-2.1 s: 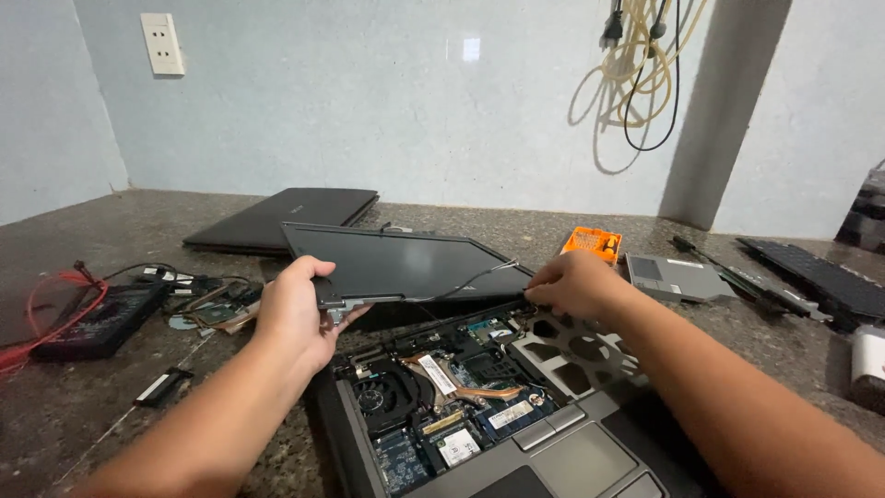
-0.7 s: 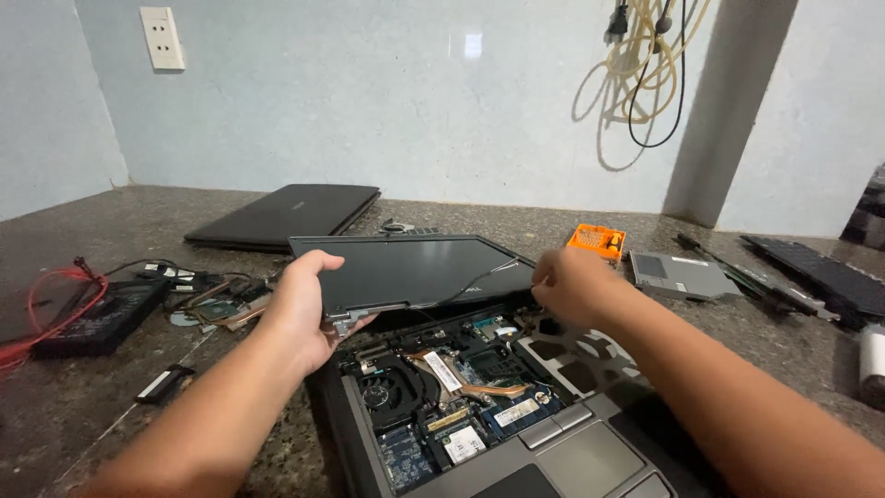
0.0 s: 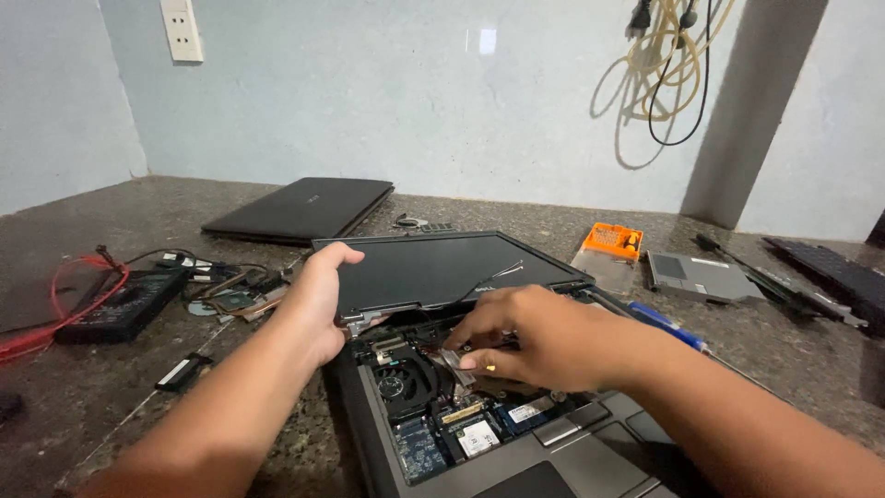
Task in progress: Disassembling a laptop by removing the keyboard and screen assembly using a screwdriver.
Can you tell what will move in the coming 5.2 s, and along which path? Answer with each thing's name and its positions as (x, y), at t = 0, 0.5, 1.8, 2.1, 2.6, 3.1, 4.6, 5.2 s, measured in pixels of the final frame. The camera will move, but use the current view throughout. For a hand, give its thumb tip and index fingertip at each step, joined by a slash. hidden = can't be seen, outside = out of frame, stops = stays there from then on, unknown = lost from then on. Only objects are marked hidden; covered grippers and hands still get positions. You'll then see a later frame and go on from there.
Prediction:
blue-handled screwdriver: (673, 329) (673, 329) (659, 328) (687, 277) (484, 293) (464, 337) (466, 333) (564, 230)
left hand: (358, 257)/(343, 273) (371, 254)/(351, 273) (369, 266)/(336, 277) (370, 268)/(339, 281) (373, 271)/(335, 288) (366, 253)/(335, 282) (321, 225)/(326, 253) (344, 243)/(325, 277)
right hand: (455, 361)/(449, 355) (427, 372)/(424, 358) (656, 327)/(688, 338) (676, 261)/(689, 272) (497, 295)/(507, 274) (464, 347)/(482, 316) (466, 343)/(488, 312) (565, 229)/(589, 203)

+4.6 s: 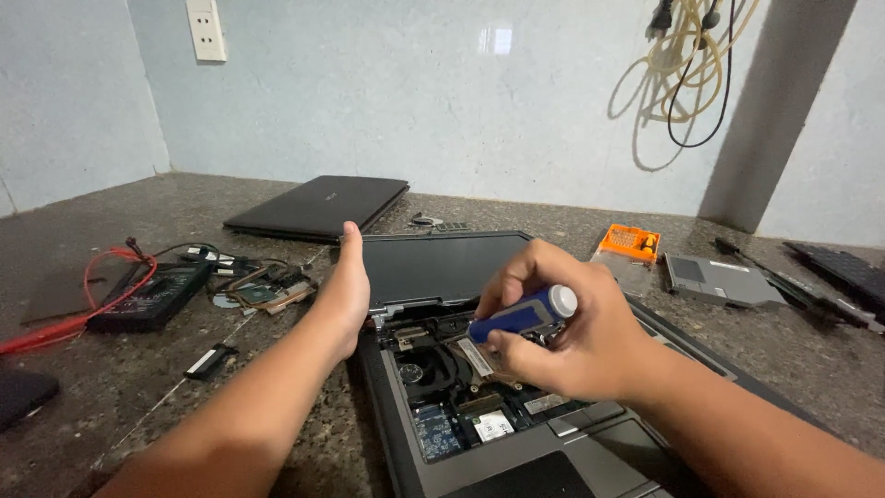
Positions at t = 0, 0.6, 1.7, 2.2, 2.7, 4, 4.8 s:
Dell laptop screen assembly: (454, 268) (458, 276) (459, 273) (462, 272) (463, 272) (473, 269) (473, 269)
blue-handled screwdriver: (498, 325) (598, 227) (759, 176) (716, 225) (682, 239) (715, 344) (715, 344)
left hand: (347, 221)/(348, 248) (367, 239)/(347, 272) (382, 258)/(334, 271) (383, 256)/(334, 276) (386, 255)/(338, 277) (502, 378)/(489, 314) (477, 327)/(484, 292)
right hand: (492, 337)/(516, 307) (593, 227)/(618, 201) (757, 161)/(797, 158) (698, 226)/(719, 207) (660, 246)/(679, 225) (634, 299)/(652, 307) (608, 387)/(619, 367)

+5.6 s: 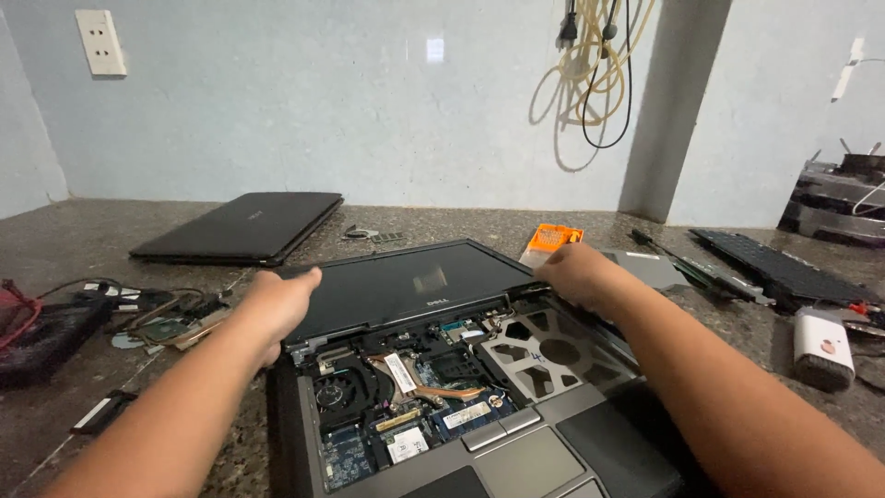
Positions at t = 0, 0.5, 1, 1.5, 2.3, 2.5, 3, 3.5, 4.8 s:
Dell laptop screen assembly: (404, 285) (385, 276) (376, 270) stops
left hand: (316, 270)/(269, 285) (296, 269)/(274, 278) (289, 257)/(256, 267) (285, 259)/(254, 271) stops
right hand: (541, 273)/(547, 272) (530, 290)/(533, 287) (504, 295)/(510, 294) (506, 292)/(511, 300) (503, 304)/(506, 307) (509, 296)/(510, 308) (508, 280)/(513, 293) (510, 286)/(510, 296) (508, 306)/(503, 296)

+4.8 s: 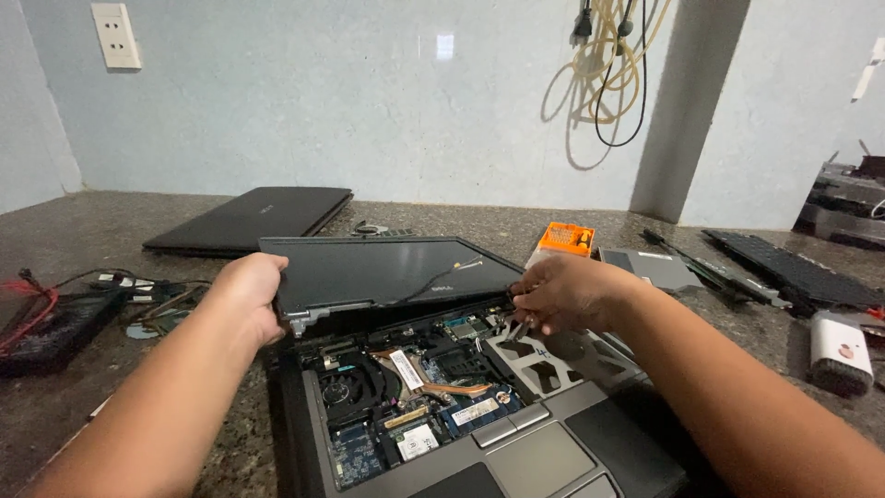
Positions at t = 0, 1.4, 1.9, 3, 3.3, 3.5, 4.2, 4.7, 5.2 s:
Dell laptop screen assembly: (387, 273) (387, 274) (388, 274) (389, 253) (389, 241) (382, 231) (380, 241) (384, 256) (379, 287)
left hand: (293, 257)/(266, 267) (292, 246)/(272, 267) (292, 244)/(274, 268) (273, 252)/(257, 265) (258, 249)/(243, 264) (254, 245)/(238, 261) (261, 244)/(231, 258) (274, 246)/(245, 261) (230, 368)/(242, 274)
right hand: (518, 305)/(513, 295) (485, 324)/(479, 314) (496, 288)/(488, 282) (517, 250)/(501, 270) (508, 267)/(500, 278) (489, 296)/(481, 311) (543, 275)/(556, 235) (512, 316)/(495, 307) (505, 325)/(516, 327)

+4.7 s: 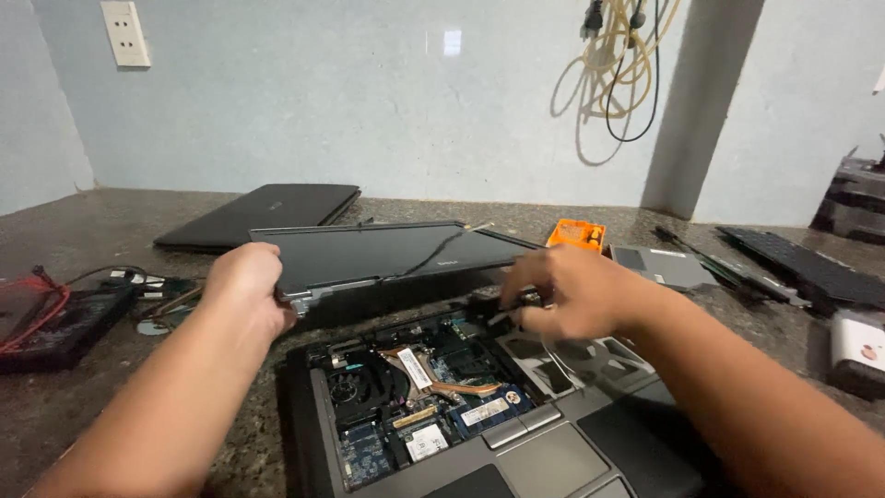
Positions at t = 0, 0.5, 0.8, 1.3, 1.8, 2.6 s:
Dell laptop screen assembly: (391, 255) (387, 285) (374, 285) (373, 287) (377, 293) (379, 292)
left hand: (281, 245)/(253, 260) (238, 367)/(250, 273) (210, 304)/(231, 285) (224, 318)/(247, 284) (231, 316)/(250, 286) (238, 316)/(258, 281)
right hand: (522, 317)/(505, 307) (516, 326)/(526, 327) (502, 322)/(509, 330) (494, 324)/(503, 337) (497, 334)/(499, 353) (517, 341)/(498, 360)

